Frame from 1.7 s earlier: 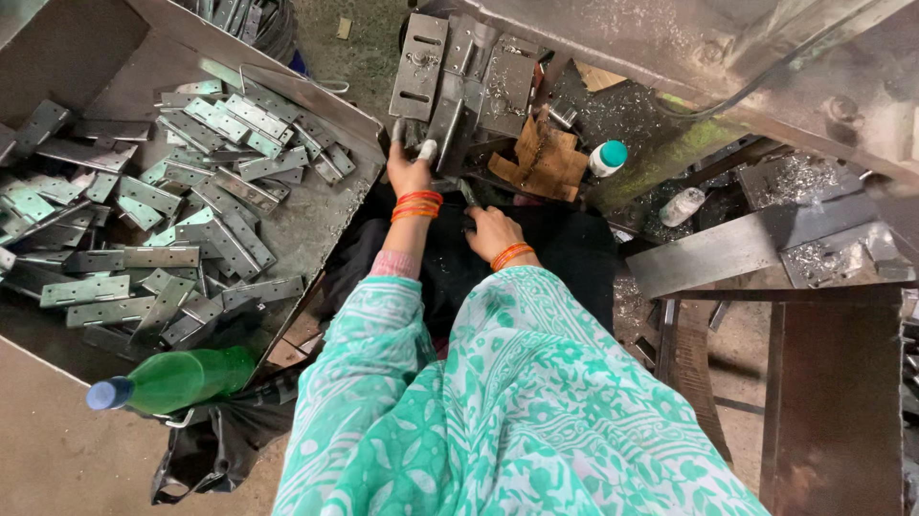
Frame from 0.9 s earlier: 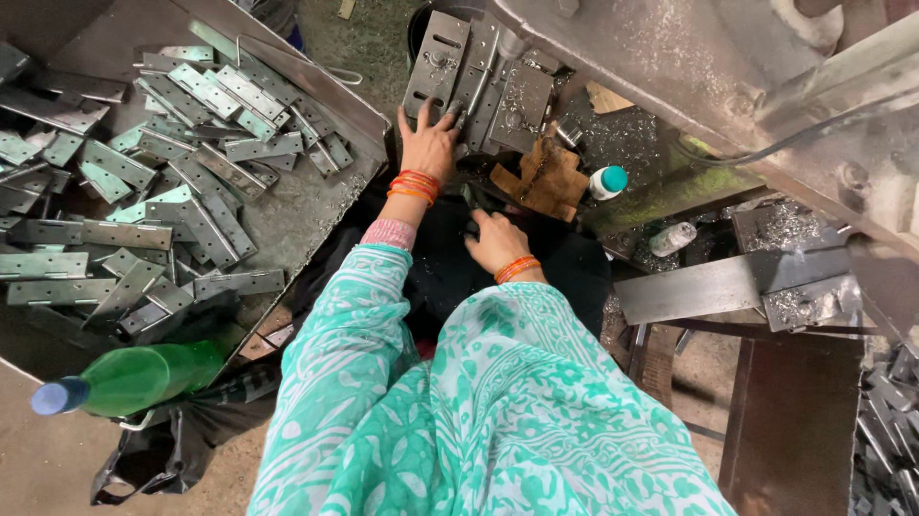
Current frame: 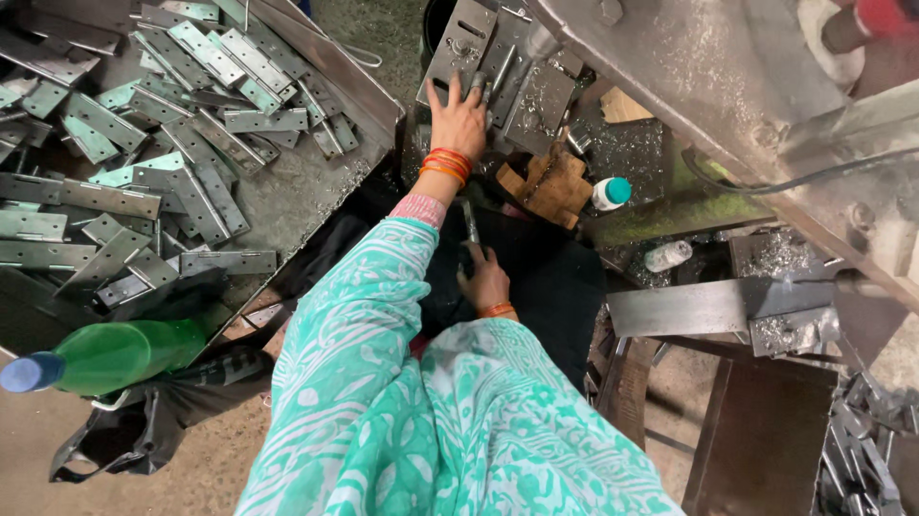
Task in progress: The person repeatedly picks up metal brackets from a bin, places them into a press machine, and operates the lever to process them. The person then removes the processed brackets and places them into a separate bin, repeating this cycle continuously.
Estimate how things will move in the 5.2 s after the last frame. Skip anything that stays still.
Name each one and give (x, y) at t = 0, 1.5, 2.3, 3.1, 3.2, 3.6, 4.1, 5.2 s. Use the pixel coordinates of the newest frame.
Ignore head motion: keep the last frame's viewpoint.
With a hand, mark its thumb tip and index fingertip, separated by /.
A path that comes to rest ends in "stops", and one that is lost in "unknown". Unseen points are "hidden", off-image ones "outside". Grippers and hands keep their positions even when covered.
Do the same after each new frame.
machine lever with black knob: (471, 226) (477, 213) (487, 203) (490, 199) (490, 199) (488, 197) (483, 200) (478, 211)
steel hinge bracket: (501, 77) (526, 38) (499, 113) (518, 109) (498, 110) (503, 95) (505, 93) (521, 51)
left hand: (483, 115)/(483, 103) (505, 74)/(501, 65) (478, 150)/(475, 140) (467, 94)/(461, 65) (476, 117)/(468, 92) (478, 134)/(482, 125) (488, 126)/(484, 119) (499, 104)/(495, 101)
right hand: (460, 268)/(468, 239) (463, 262)/(467, 239) (482, 235)/(488, 213) (544, 145)/(549, 132) (509, 154)/(511, 135) (487, 232)/(502, 197) (484, 244)/(494, 214) (464, 257)/(468, 231)

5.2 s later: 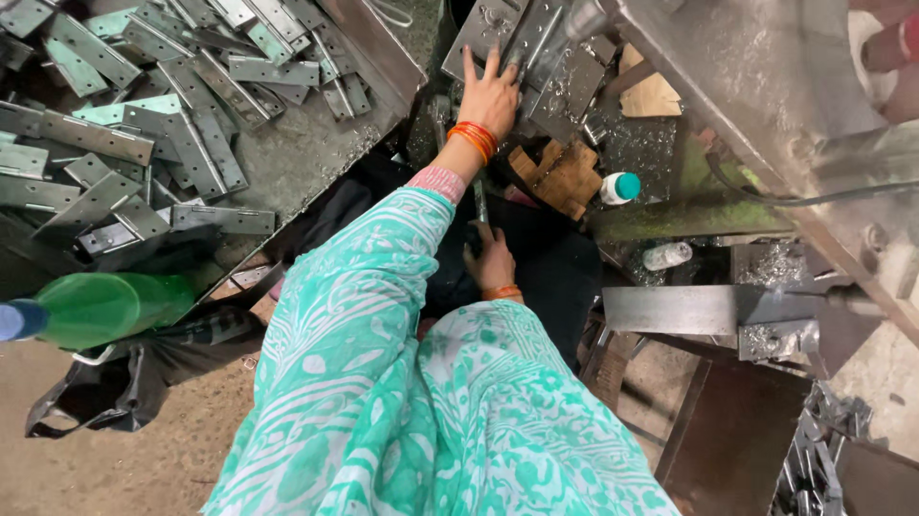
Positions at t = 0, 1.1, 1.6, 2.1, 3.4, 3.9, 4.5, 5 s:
machine lever with black knob: (481, 208) (468, 189) (453, 190) (457, 185) (488, 191) (491, 194) (478, 207) (475, 215)
steel hinge bracket: (223, 222) (223, 222) (230, 223) (284, 147) (454, 86) (511, 91) (509, 84) (523, 67)
left hand: (513, 99)/(507, 94) (412, 172)/(414, 138) (252, 224)/(259, 216) (281, 157)/(274, 140) (464, 136)/(453, 104) (497, 133)/(506, 123) (489, 122)/(487, 105) (493, 106)/(492, 93)
right hand: (461, 253)/(468, 227) (480, 235)/(487, 212) (471, 233)/(476, 211) (472, 232)/(478, 209) (481, 231)/(487, 205) (482, 232)/(493, 210) (467, 253)/(474, 222) (452, 259)/(458, 233)

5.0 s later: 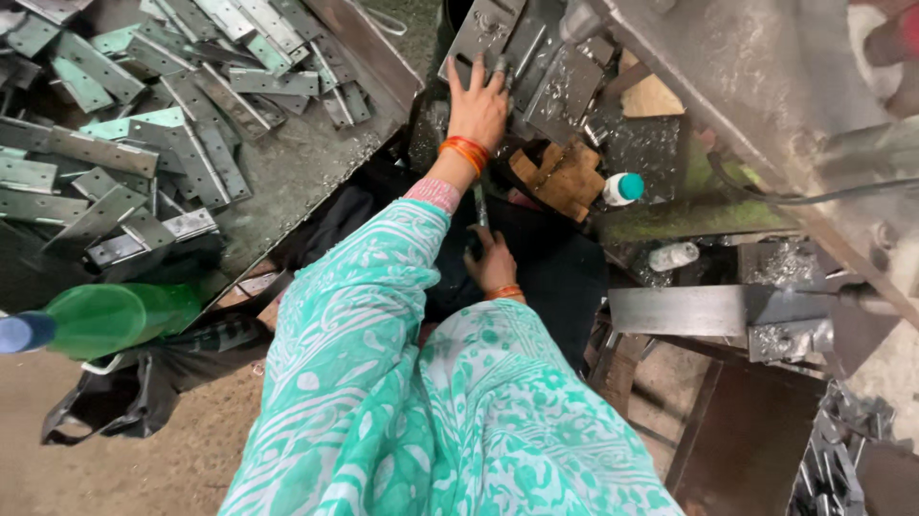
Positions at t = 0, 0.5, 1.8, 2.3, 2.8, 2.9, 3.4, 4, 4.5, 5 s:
machine lever with black knob: (481, 209) (473, 205) (484, 193) (486, 183) (490, 183) (490, 183) (489, 177) (484, 192) (478, 204) (475, 210)
steel hinge bracket: (527, 57) (528, 32) (525, 50) (511, 98) (552, 102) (544, 80) (516, 68) (516, 75) (515, 70) (520, 57)
left hand: (497, 98)/(496, 84) (513, 73)/(509, 66) (499, 100)/(493, 89) (489, 133)/(487, 123) (523, 81)/(528, 66) (480, 75)/(479, 31) (486, 113)/(493, 96) (488, 113)/(488, 97) (489, 113)/(491, 95) (496, 96)/(496, 82)
right hand: (459, 254)/(465, 228) (462, 241)/(468, 216) (478, 230)/(483, 204) (478, 211)/(493, 187) (574, 128)/(584, 123) (566, 122)/(579, 115) (486, 204)/(506, 167) (474, 239)/(483, 208) (465, 252)/(472, 218) (462, 244)/(469, 219)

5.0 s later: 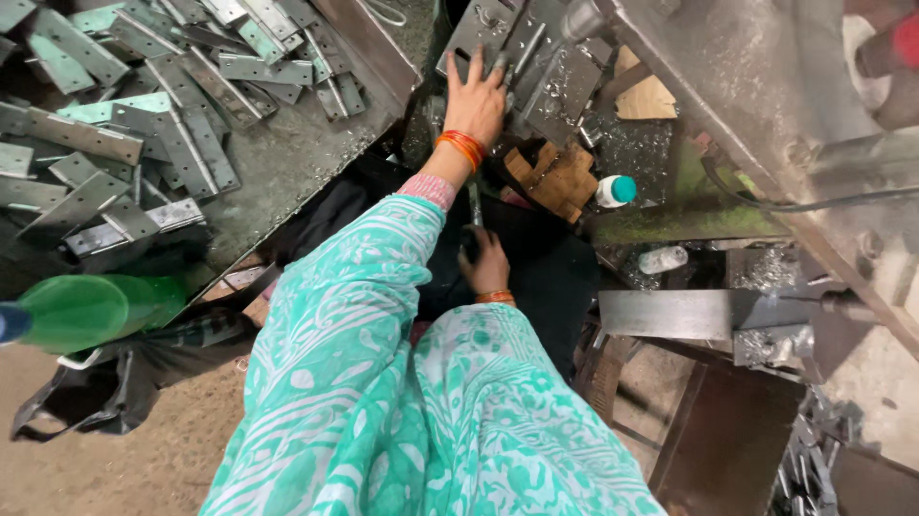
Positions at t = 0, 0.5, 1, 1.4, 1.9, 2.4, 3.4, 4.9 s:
machine lever with black knob: (475, 209) (478, 200) (483, 184) (475, 214) (445, 187) (446, 186) (490, 193) (468, 199)
steel hinge bracket: (527, 56) (534, 33) (541, 27) (541, 16) (515, 43) (515, 43) (549, 27) hidden
steel hinge bracket: (198, 152) (198, 152) (198, 152) (198, 152) (198, 152) (197, 144) (508, 86) (521, 36)
left hand: (500, 94)/(501, 81) (509, 77)/(508, 70) (515, 72)/(510, 64) (515, 65)/(512, 53) (311, 141)/(288, 108) (220, 183)/(184, 161) (485, 149)/(488, 114) (501, 91)/(495, 82)
right hand: (461, 243)/(468, 218) (466, 234)/(477, 207) (482, 224)/(493, 199) (461, 253)/(471, 225) (463, 237)/(469, 214) (461, 236)/(468, 212) (477, 229)/(484, 202) (456, 247)/(464, 222)

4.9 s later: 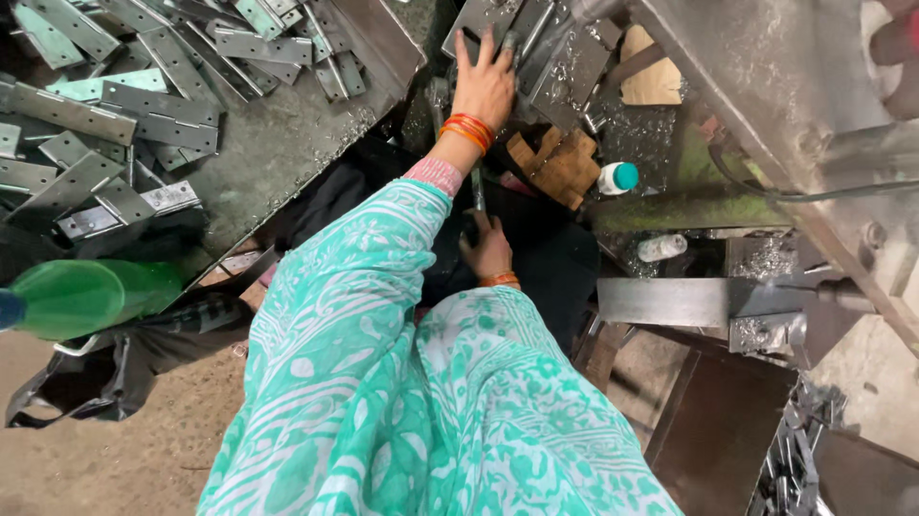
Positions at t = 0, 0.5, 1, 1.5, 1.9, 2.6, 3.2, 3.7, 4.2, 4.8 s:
machine lever with black knob: (478, 193) (473, 198) (487, 178) (472, 200) (495, 180) (497, 176) (497, 176) (478, 200) (479, 186) (479, 183)
steel hinge bracket: (534, 34) (543, 24) (544, 29) (542, 24) (524, 68) (529, 112) (514, 75) (520, 72) (528, 50) (540, 27)
left hand: (514, 88)/(507, 79) (520, 70)/(513, 64) (524, 64)/(520, 51) (517, 56)/(513, 42) (499, 122)/(489, 111) (511, 118)/(500, 103) (489, 123)/(492, 88) (489, 111)/(493, 100) (505, 82)/(501, 76) (518, 66)/(516, 62)
right hand: (463, 242)/(471, 218) (457, 235)/(465, 210) (481, 216)/(492, 193) (457, 240)/(464, 213) (481, 217)/(489, 193) (554, 147)/(563, 131) (503, 137)/(507, 112) (456, 245)/(469, 213) (466, 232)/(475, 203) (468, 229)/(479, 200)

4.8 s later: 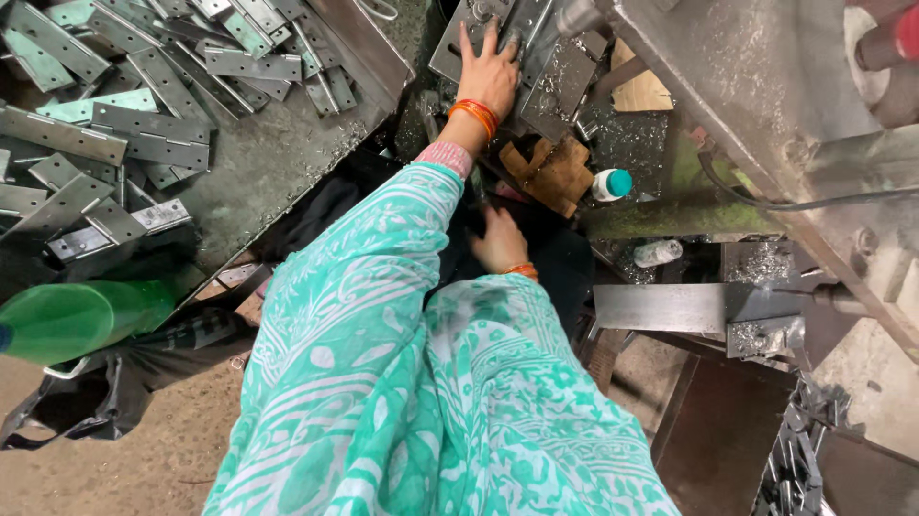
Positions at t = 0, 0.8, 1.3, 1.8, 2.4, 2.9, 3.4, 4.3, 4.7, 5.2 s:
machine lever with black knob: (478, 191) (473, 205) (466, 198) (439, 184) (443, 183) (482, 196) (485, 193) (475, 183) (472, 200) (467, 213)
steel hinge bracket: (151, 135) (151, 135) (151, 135) (131, 156) (189, 172) (482, 136) (517, 95) (514, 56) (521, 53) (532, 45)
left hand: (514, 72)/(512, 67) (513, 68)/(511, 62) (501, 102)/(497, 84) (218, 159)/(209, 142) (267, 174)/(276, 167) (464, 186)/(473, 172) (475, 132)/(482, 122) (494, 96)/(488, 89) (498, 90)/(495, 80) (509, 84)/(505, 78)
right hand: (469, 236)/(479, 207) (459, 242)/(467, 218) (459, 240)/(463, 220) (464, 226)/(471, 202) (463, 229)/(468, 207) (470, 229)/(479, 206) (472, 232)/(483, 204) (472, 225)/(483, 202) (463, 246)/(469, 218) (451, 252)/(459, 225)

